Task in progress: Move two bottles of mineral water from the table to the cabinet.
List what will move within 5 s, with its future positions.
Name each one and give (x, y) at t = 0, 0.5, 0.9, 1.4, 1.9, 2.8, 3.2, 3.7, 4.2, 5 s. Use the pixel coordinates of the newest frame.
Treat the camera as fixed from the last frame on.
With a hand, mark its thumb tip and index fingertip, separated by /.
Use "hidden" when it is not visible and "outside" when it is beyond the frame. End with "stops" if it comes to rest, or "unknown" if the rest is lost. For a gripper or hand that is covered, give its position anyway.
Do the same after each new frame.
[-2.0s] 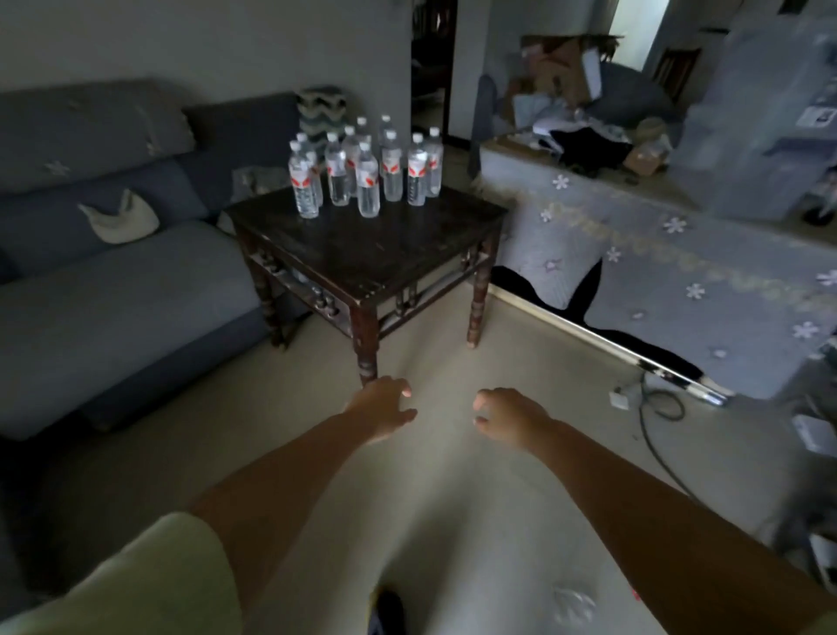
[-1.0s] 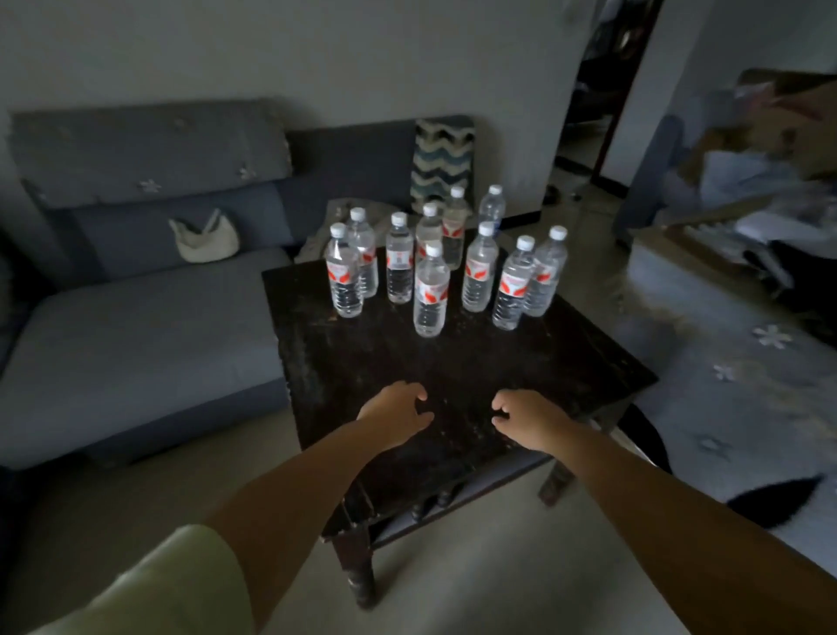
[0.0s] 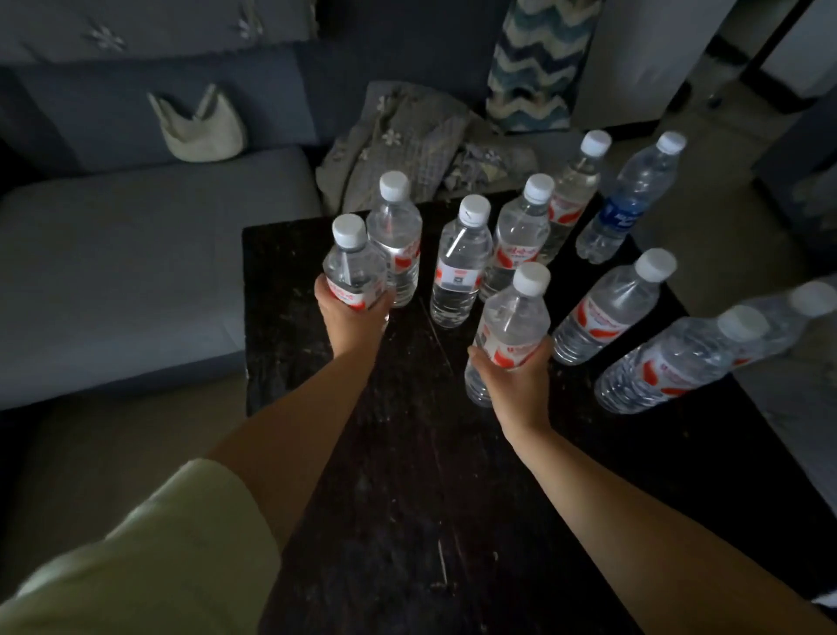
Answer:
clear water bottle with red-and-white label: (356, 275) (403, 342) (580, 494) outside outside hidden hidden hidden hidden hidden
clear water bottle with red-and-white label: (509, 334) (525, 369) (708, 534) outside hidden hidden hidden hidden hidden hidden
left hand: (395, 296)/(334, 275) (434, 355)/(395, 333) (609, 520)/(592, 479) outside unknown
right hand: (471, 353)/(519, 327) (500, 375)/(533, 351) (681, 540)/(710, 507) outside unknown

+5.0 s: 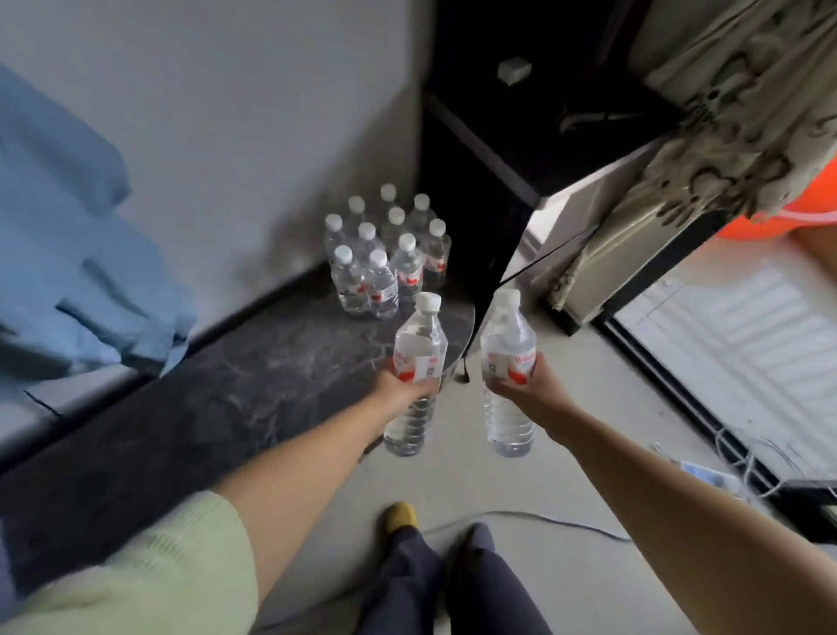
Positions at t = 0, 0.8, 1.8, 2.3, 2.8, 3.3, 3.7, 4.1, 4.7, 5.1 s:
clear water bottle with red-and-white label: (416, 374) (412, 297) (414, 294) (414, 294) (414, 294) hidden hidden hidden hidden hidden
clear water bottle with red-and-white label: (507, 373) (441, 278) (445, 287) (445, 287) (445, 287) hidden hidden hidden hidden hidden
left hand: (440, 382)/(418, 369) (429, 307)/(402, 299) (395, 280)/(370, 265) (339, 291)/(330, 267) (315, 549)/(277, 527) outside unknown
right hand: (489, 386)/(500, 372) (427, 295)/(442, 274) (456, 270)/(480, 233) (416, 282)/(398, 238) (374, 451)/(354, 436) outside unknown

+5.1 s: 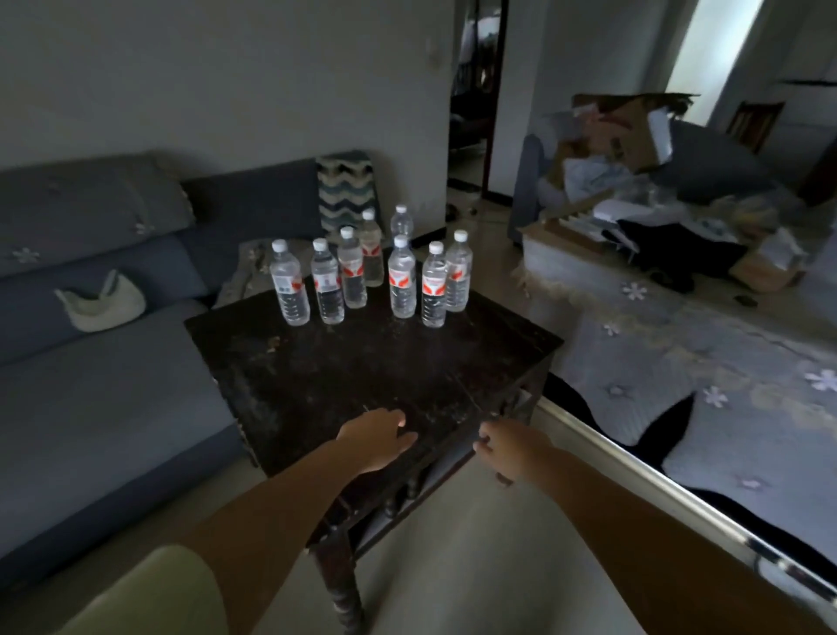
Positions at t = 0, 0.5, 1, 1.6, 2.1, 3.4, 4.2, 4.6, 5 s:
clear water bottle with red-and-white label: (289, 284) (289, 284) (289, 284) (288, 286) (318, 320) (766, 520) hidden hidden hidden
clear water bottle with red-and-white label: (327, 283) (327, 283) (327, 283) (331, 288) (369, 315) outside hidden hidden hidden
left hand: (415, 433)/(401, 424) (359, 355)/(348, 360) (306, 302)/(283, 297) (308, 299)/(285, 298) (337, 335)/(313, 330) (747, 552)/(747, 541) unknown
right hand: (475, 441)/(487, 441) (398, 345)/(399, 337) (328, 300)/(334, 284) (318, 304)/(328, 291) (359, 335)/(370, 316) (806, 631)/outside unknown

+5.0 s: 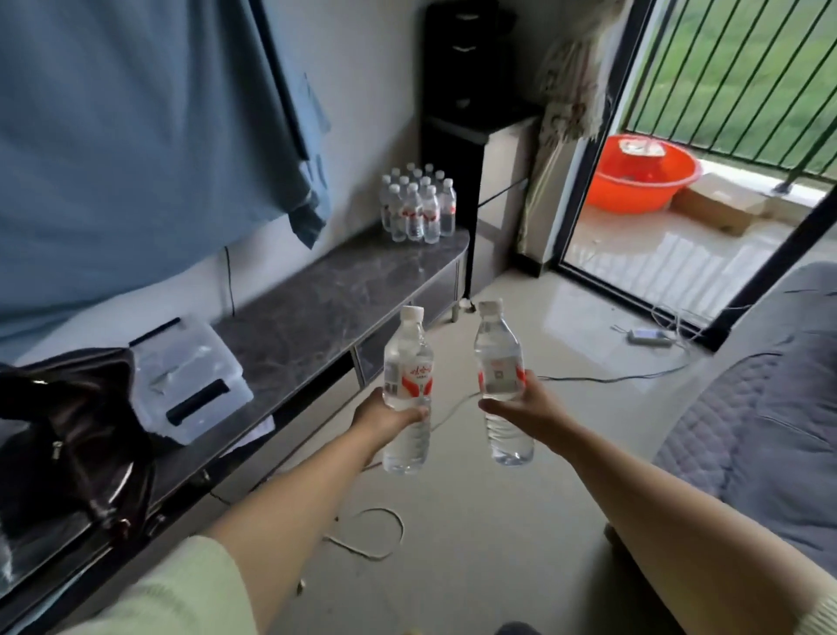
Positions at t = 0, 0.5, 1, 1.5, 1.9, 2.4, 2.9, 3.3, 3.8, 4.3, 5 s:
clear water bottle with red-and-white label: (408, 390) (454, 280) (445, 231) (395, 192) (386, 209) (382, 219) (381, 224) (383, 218) (383, 218) (383, 218) hidden
clear water bottle with red-and-white label: (502, 384) (522, 265) (498, 214) (438, 181) (412, 203) (410, 223) (411, 225) (408, 220) (408, 220) (408, 220) hidden
left hand: (427, 410)/(416, 400) (471, 292)/(461, 291) (460, 241)/(450, 242) (409, 198)/(397, 204) (398, 212)/(386, 216) (392, 223)/(380, 224) (391, 230)/(378, 226) (385, 209)/(363, 203) (385, 156)/(375, 144) (379, 146)/(361, 138) (376, 243)/(345, 250)
right hand: (483, 406)/(486, 385) (509, 284)/(508, 273) (491, 232)/(491, 224) (430, 194)/(438, 192) (405, 214)/(412, 209) (400, 230)/(413, 225) (400, 229)/(415, 227) (407, 221)/(421, 217) (417, 154)/(418, 155) (395, 143)/(394, 148) (367, 219)/(350, 226)

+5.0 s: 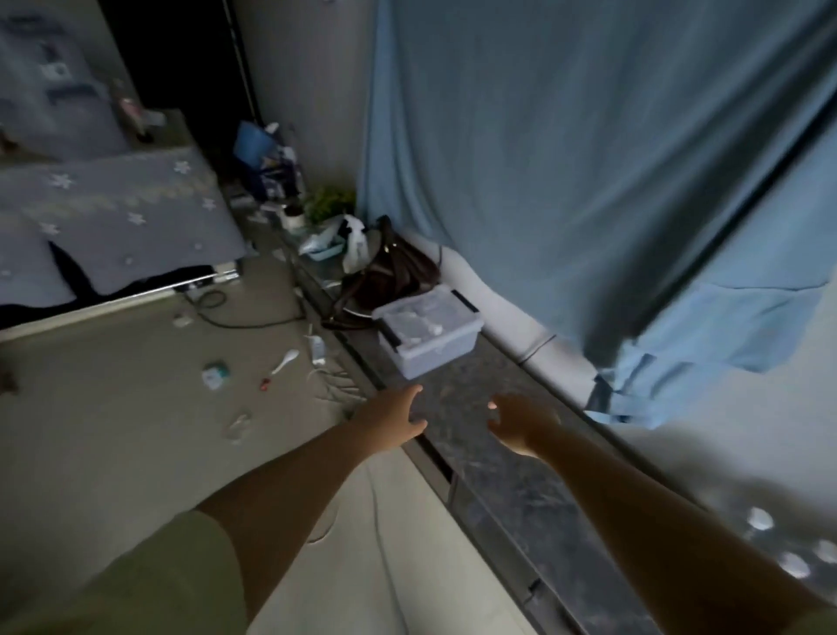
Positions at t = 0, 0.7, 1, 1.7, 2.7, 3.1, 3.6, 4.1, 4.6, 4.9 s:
left hand: (425, 423)/(417, 385) outside outside outside outside outside outside outside outside outside
right hand: (486, 417)/(488, 401) (68, 431)/(87, 406) (52, 378)/(64, 363) outside outside outside outside outside outside outside

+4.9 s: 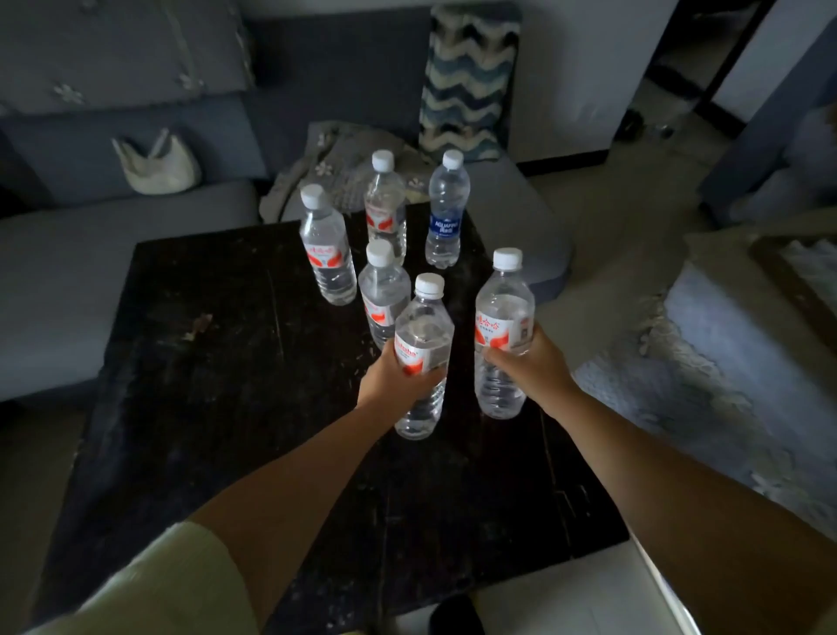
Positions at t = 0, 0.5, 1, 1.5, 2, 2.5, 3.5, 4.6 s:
clear water bottle with red-and-white label: (421, 359) (406, 401) (653, 625) outside hidden hidden hidden hidden
clear water bottle with red-and-white label: (502, 335) (532, 440) outside hidden hidden hidden hidden hidden
left hand: (445, 371)/(411, 342) (432, 418)/(420, 379) outside/(660, 590) outside unknown
right hand: (482, 349)/(499, 325) (499, 437)/(517, 414) outside outside unknown

